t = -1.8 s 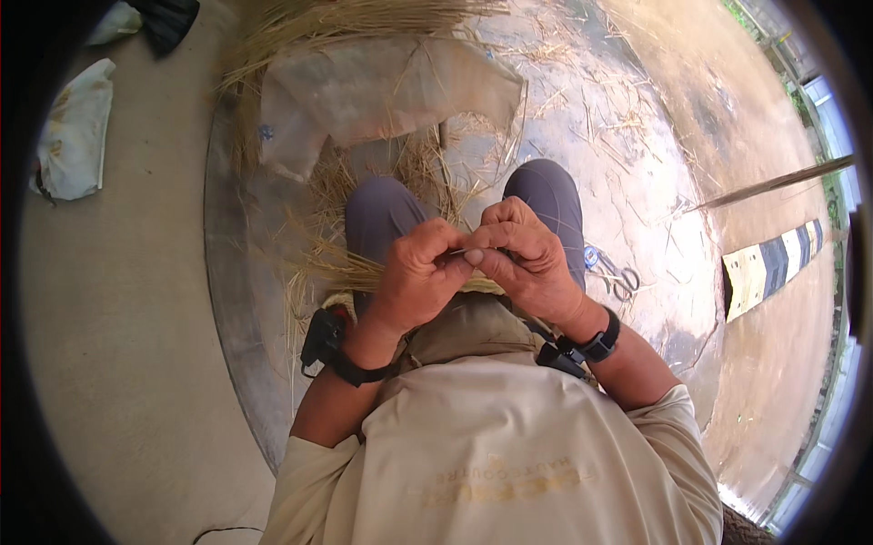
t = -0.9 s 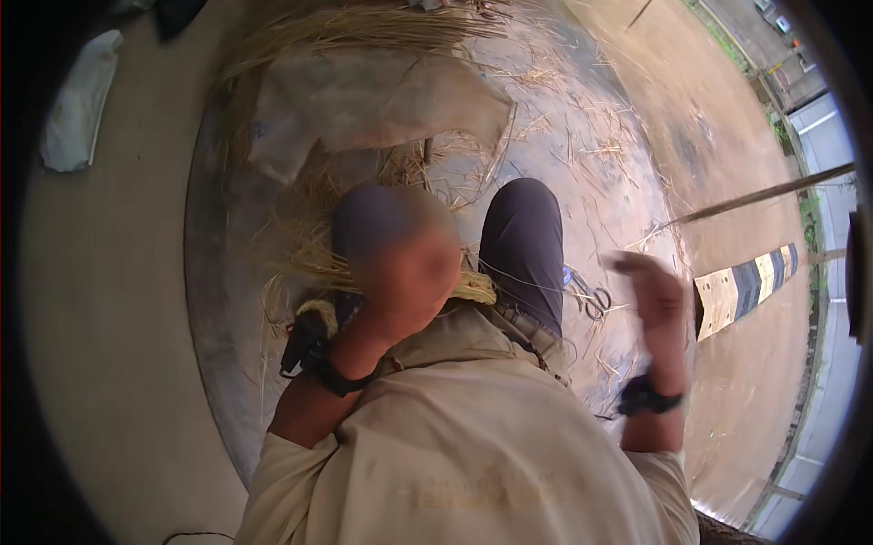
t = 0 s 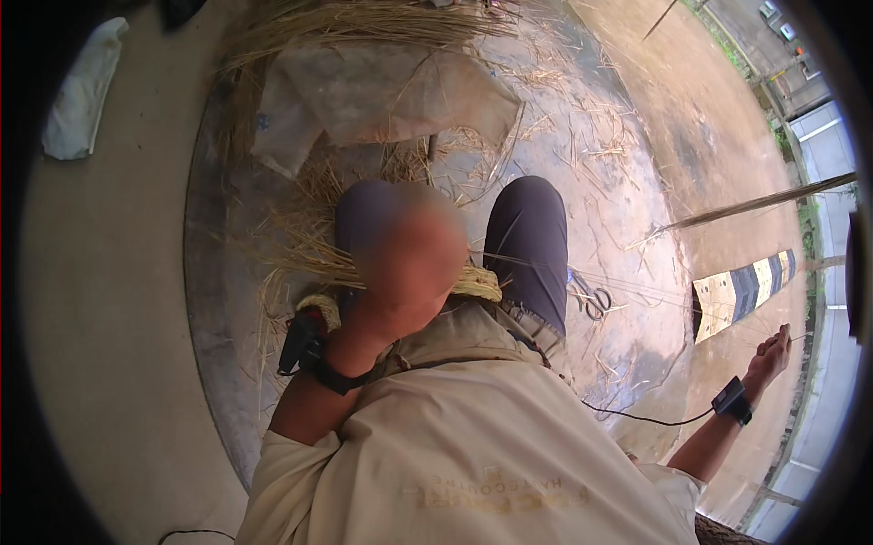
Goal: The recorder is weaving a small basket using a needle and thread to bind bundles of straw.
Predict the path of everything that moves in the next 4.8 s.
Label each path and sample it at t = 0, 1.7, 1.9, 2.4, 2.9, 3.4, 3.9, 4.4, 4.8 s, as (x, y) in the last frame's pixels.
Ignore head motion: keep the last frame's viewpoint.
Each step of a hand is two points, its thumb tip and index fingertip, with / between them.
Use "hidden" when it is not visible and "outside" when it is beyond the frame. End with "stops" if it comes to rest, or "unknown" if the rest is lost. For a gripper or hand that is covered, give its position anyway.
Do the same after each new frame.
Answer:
long metal needle with thread: (787, 331) (516, 242) (506, 268) (540, 245) (534, 253) (533, 256) (562, 263) (589, 270) hidden
left hand: (457, 253)/(459, 247) (482, 283)/(485, 281) (482, 288)/(484, 285) (487, 296)/(495, 285) (487, 308)/(494, 300) (483, 307)/(489, 305) (482, 312)/(484, 311) (481, 316)/(482, 314) (457, 299)/(470, 260)
right hand: (784, 325)/(780, 328) (501, 298)/(501, 289) (504, 298)/(511, 291) (515, 302)/(516, 307) (509, 308)/(512, 310) (510, 310)/(513, 308) (524, 319)/(533, 311) (549, 306)/(554, 298) (601, 270)/(598, 264)

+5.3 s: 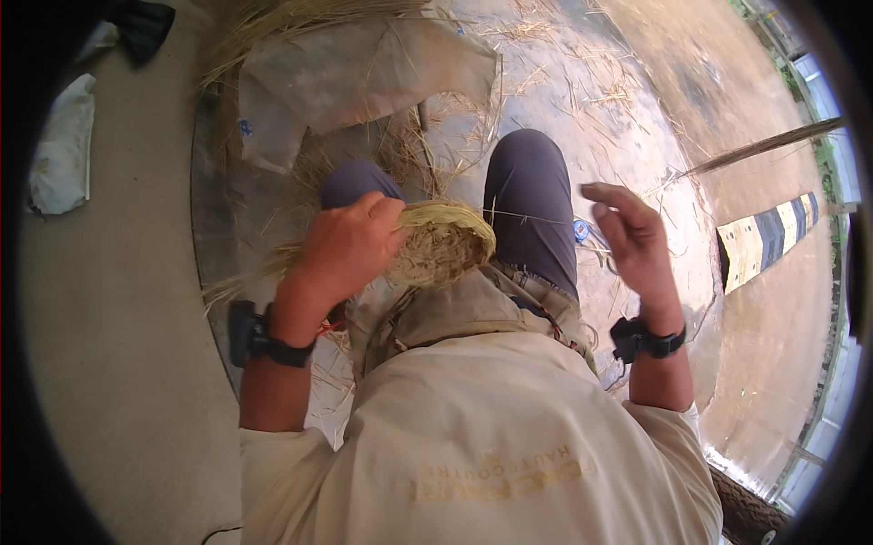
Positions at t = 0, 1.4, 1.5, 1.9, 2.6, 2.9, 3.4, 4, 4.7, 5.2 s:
small woven straw basket: (436, 245) (451, 289) (457, 289) (445, 249) (375, 209) (403, 229) (414, 216) (391, 235) (420, 269) (190, 248)
long metal needle with thread: hidden (505, 195) (486, 231) (393, 400) (407, 283) (415, 230) (418, 224) (387, 197) (666, 169) (741, 174)
left hand: (396, 233)/(396, 214) (417, 258)/(419, 231) (424, 257)/(425, 231) (422, 246)/(425, 207) (346, 193)/(340, 187) (372, 213)/(365, 201) (392, 222)/(383, 213) (383, 229)/(377, 203) (405, 255)/(409, 227) (161, 248)/(155, 241)
right hand: (593, 209)/(587, 193) (509, 242)/(507, 243) (533, 190)/(515, 205) (427, 360)/(410, 351) (594, 192)/(584, 170) (450, 264)/(443, 251) (438, 255)/(438, 248) (428, 255)/(428, 251) (467, 168)/(438, 157) (745, 181)/(740, 174)

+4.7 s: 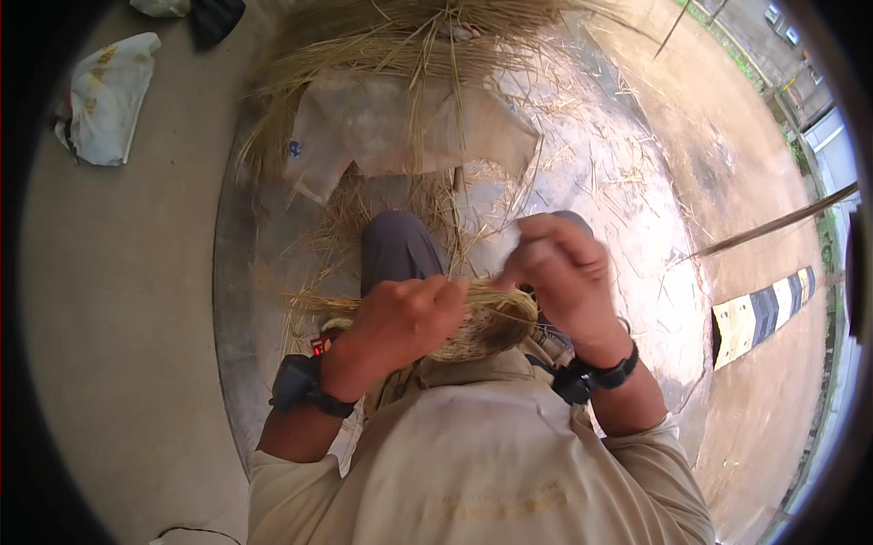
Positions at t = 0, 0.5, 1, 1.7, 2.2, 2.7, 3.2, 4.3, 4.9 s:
small woven straw basket: (480, 319) (233, 251) (382, 298) (467, 333) stops
long metal needle with thread: (672, 255) (737, 258) hidden hidden (608, 189) (575, 211) (544, 231) hidden (601, 204)
left hand: (448, 305)/(457, 282) (200, 240)/(194, 232) (347, 267)/(341, 256) (448, 294)/(468, 266) (439, 297)/(465, 270) (438, 299)/(457, 263) (441, 302)/(469, 274) (409, 316)/(436, 279) (430, 308)/(455, 277)
right hand: (532, 245)/(510, 232) (740, 264)/(737, 258) (731, 272)/(726, 257) (553, 300)/(539, 316) (626, 192)/(611, 196) (501, 283)/(474, 292) (527, 245)/(518, 267) (541, 343)/(513, 347) (583, 205)/(563, 223)

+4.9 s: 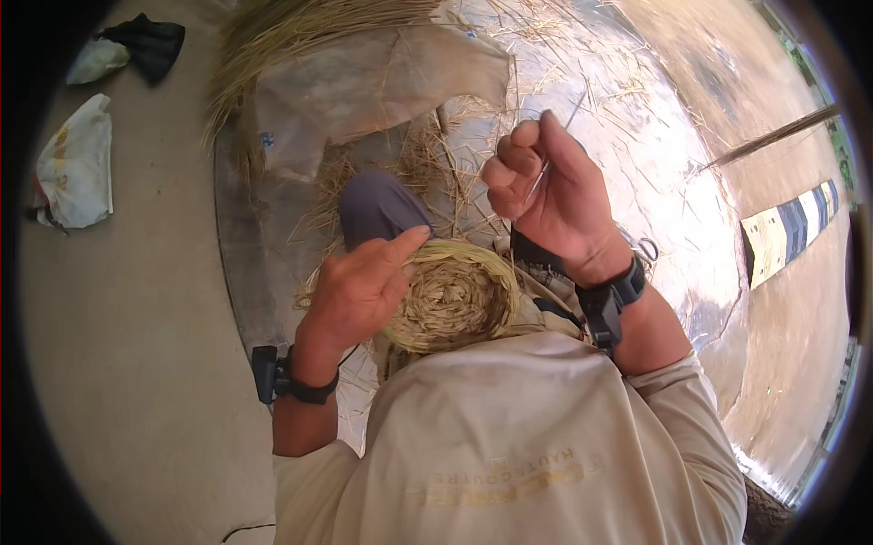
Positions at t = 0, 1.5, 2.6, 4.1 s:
small woven straw basket: (450, 296) (439, 268) (246, 236) (412, 229)
long metal needle with thread: (574, 112) (397, 371) hidden (394, 243)
left hand: (406, 269)/(422, 231) (398, 266)/(399, 235) (212, 248)/(212, 252) (358, 231)/(351, 215)
right hand: (554, 117)/(528, 143) (432, 348)/(407, 343) (770, 167)/(766, 146) (421, 273)/(428, 260)

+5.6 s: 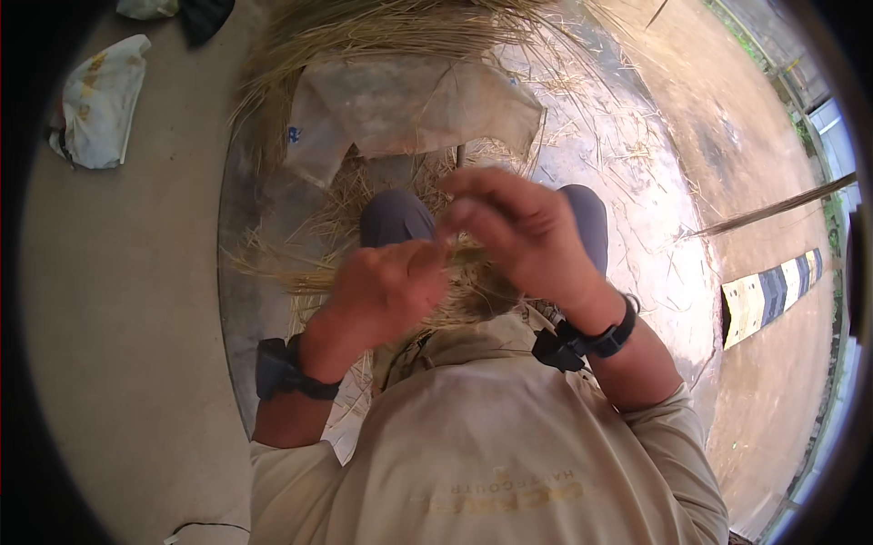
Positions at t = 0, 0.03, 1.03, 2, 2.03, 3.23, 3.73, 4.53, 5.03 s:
small woven straw basket: (467, 286) (467, 281) (350, 262) (459, 309) (459, 309) (467, 313) (470, 312) (468, 289) (446, 301)
long metal needle with thread: hidden hidden hidden (548, 270) (548, 267) (573, 161) (571, 135) hidden hidden
left hand: (435, 268)/(442, 242) (430, 265)/(437, 238) (305, 242)/(301, 229) (431, 272)/(431, 257) (430, 272)/(429, 257) (435, 275)/(439, 259) (443, 278)/(444, 262) (426, 282)/(428, 262) (411, 272)/(396, 274)
right hand: (489, 181)/(468, 174) (505, 175)/(476, 169) (745, 239)/(740, 226) (511, 324)/(503, 299) (513, 321)/(507, 295) (562, 169)/(521, 190) (573, 147)/(563, 161) (398, 403)/(395, 389) (509, 323)/(494, 311)

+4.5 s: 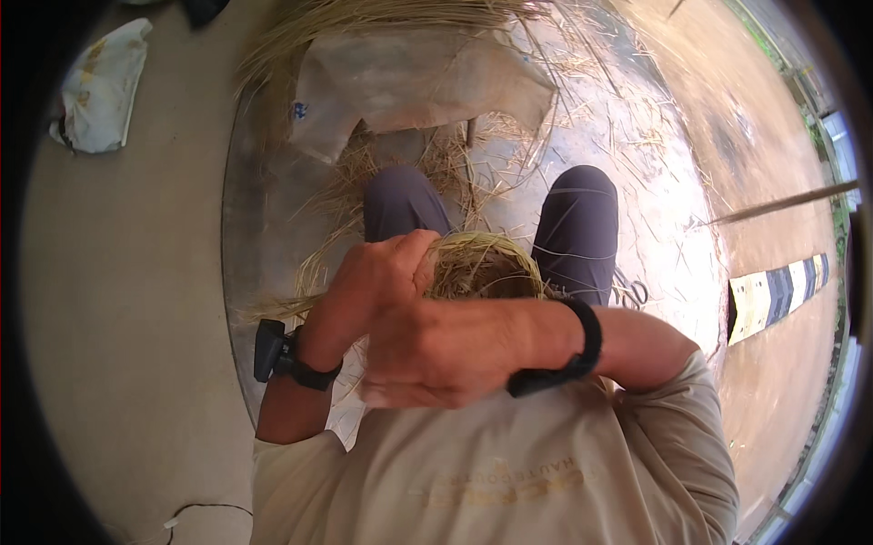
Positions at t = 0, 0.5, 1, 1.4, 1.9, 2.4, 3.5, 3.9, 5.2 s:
small woven straw basket: (477, 270) (454, 281) (468, 251) (470, 249) (487, 239) (462, 252) (263, 210) (209, 249) (485, 296)
long metal needle with thread: hidden hidden (461, 244) (455, 245) (433, 214) (408, 178) (707, 201) hidden (466, 209)
left hand: (434, 261)/(436, 240) (418, 251)/(403, 252) (418, 231)/(411, 220) (421, 234)/(417, 222) (437, 243)/(428, 229) (429, 242)/(425, 210) (221, 204)/(216, 187) (177, 245)/(173, 238) (446, 263)/(477, 230)
right hand: (401, 388)/(399, 373) (520, 307)/(504, 293) (486, 281)/(487, 268) (476, 275)/(478, 267) (459, 253)/(464, 255) (468, 267)/(480, 272) (717, 208)/(712, 194) (801, 285)/(798, 294) (491, 218)/(467, 240)

